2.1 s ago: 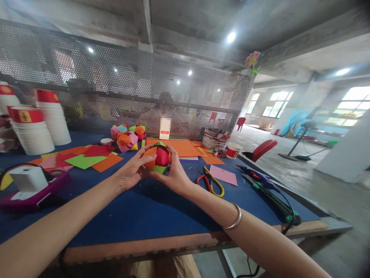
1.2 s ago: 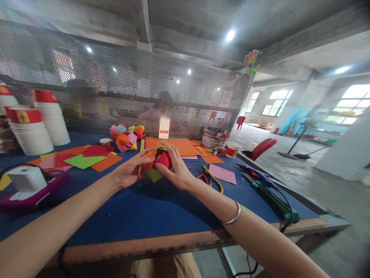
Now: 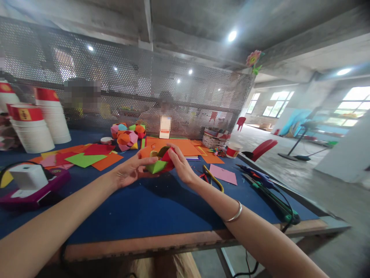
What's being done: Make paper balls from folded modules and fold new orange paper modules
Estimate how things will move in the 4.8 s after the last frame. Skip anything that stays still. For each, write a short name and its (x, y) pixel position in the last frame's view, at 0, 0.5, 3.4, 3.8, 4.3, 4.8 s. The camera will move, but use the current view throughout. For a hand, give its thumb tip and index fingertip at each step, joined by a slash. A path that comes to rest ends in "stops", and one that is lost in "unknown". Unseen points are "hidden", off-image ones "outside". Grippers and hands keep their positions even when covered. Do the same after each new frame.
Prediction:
multicolored paper half-ball: (159, 158) (159, 156) (159, 156) (159, 157) (158, 157) (142, 141)
multicolored paper half-ball: (160, 166) (160, 164) (160, 164) (161, 165) (160, 165) (144, 148)
left hand: (159, 160)/(160, 146) (162, 168)/(158, 146) (161, 164)/(160, 150) (161, 166)/(157, 150) (160, 166)/(158, 150) (145, 147)/(144, 133)
right hand: (168, 150)/(164, 145) (170, 149)/(165, 146) (170, 148)/(165, 145) (173, 146)/(165, 145) (178, 143)/(170, 148) (170, 154)/(168, 152)

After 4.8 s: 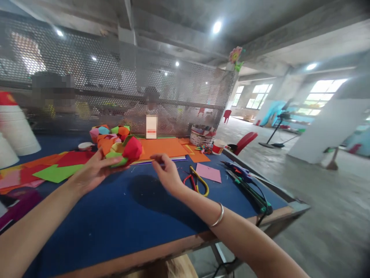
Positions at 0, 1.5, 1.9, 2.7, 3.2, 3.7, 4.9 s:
multicolored paper half-ball: (123, 150) (142, 166) (143, 169) (145, 170) (144, 168) stops
multicolored paper half-ball: (125, 157) (143, 173) (144, 176) (147, 177) (146, 175) stops
left hand: (126, 157)/(125, 140) (141, 175)/(138, 157) (142, 179)/(140, 157) (143, 176)/(140, 158) (142, 175)/(138, 155) (141, 171)/(138, 154) (138, 162)/(137, 152)
right hand: (155, 160)/(152, 158) (160, 153)/(154, 159) (154, 157)/(150, 160) (156, 154)/(150, 161) (148, 160)/(151, 157) (141, 174)/(154, 151) (147, 165)/(152, 153)

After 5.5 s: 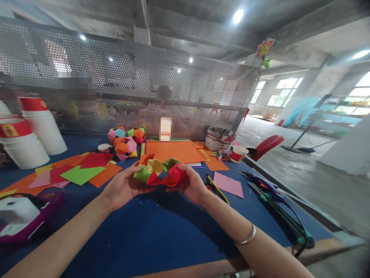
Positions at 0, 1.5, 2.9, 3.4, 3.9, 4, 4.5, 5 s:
multicolored paper half-ball: (149, 171) (98, 142) (119, 158) (113, 155) (128, 163) stops
multicolored paper half-ball: (171, 175) (196, 154) (142, 181) (129, 183) (138, 176) stops
small folded orange paper triangle: hidden hidden hidden hidden hidden hidden (199, 142) (199, 134)
left hand: (143, 168)/(149, 161) (85, 137)/(104, 132) (114, 157)/(123, 152) (105, 153)/(116, 150) (111, 151)/(108, 149) (127, 158)/(126, 153) (133, 165)/(130, 157) (134, 163)/(130, 152)
right hand: (177, 167)/(170, 164) (206, 145)/(193, 145) (136, 167)/(137, 172) (125, 169)/(128, 171) (166, 166)/(164, 167) (180, 157)/(179, 159) unknown

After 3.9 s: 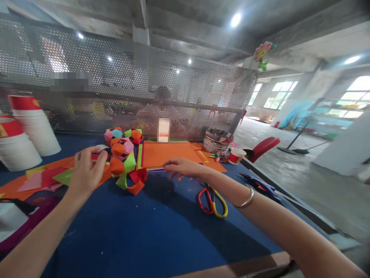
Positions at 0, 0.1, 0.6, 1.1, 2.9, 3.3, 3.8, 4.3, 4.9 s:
long orange paper strip: (213, 162) (213, 162) (213, 162) (213, 162) hidden (219, 166) (213, 154) (169, 212) (173, 228)
small folded orange paper triangle: hidden hidden (197, 144) (197, 137) (161, 172) (184, 172) (153, 190) (172, 159) (164, 163)
left hand: (106, 153)/(104, 150) (123, 160)/(122, 155) (129, 168)/(126, 159) (130, 165)/(127, 154) (142, 174)/(142, 165) (169, 178)/(164, 169) (159, 177)/(156, 166) (155, 180)/(161, 167) (141, 197)/(163, 192)
right hand: (164, 168)/(161, 170) (178, 159)/(176, 160) unknown

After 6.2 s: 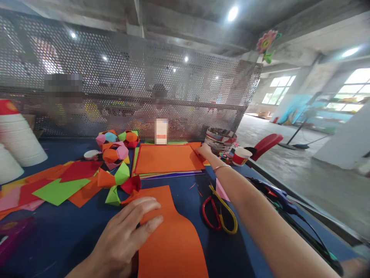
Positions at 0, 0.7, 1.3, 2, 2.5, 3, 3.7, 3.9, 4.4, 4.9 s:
long orange paper strip: (169, 236) (172, 266) (163, 277) (167, 274) (162, 267) (161, 265) (160, 263) (160, 262) (157, 265) (155, 270)
left hand: (138, 226)/(162, 220) (150, 241)/(163, 240) outside outside/(159, 276) outside/(156, 276) outside/(156, 275) outside/(154, 263) outside/(152, 268) outside/(151, 266) outside/(137, 262)
right hand: (194, 146)/(198, 144) (196, 164)/(193, 162) (195, 206)/(191, 206) (198, 231)/(192, 236) (202, 237)/(199, 238) (212, 235)/(206, 239) (230, 253)/(213, 262) outside outside outside

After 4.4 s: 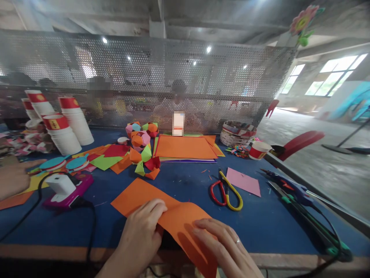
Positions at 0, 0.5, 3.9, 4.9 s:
long orange paper strip: (172, 216) (170, 220) (152, 202) (155, 220)
left hand: (151, 221)/(168, 216) (137, 222)/(158, 210) unknown
right hand: outside/(194, 232) (206, 256)/(189, 233) (179, 202)/(180, 209) (189, 230)/(186, 237)

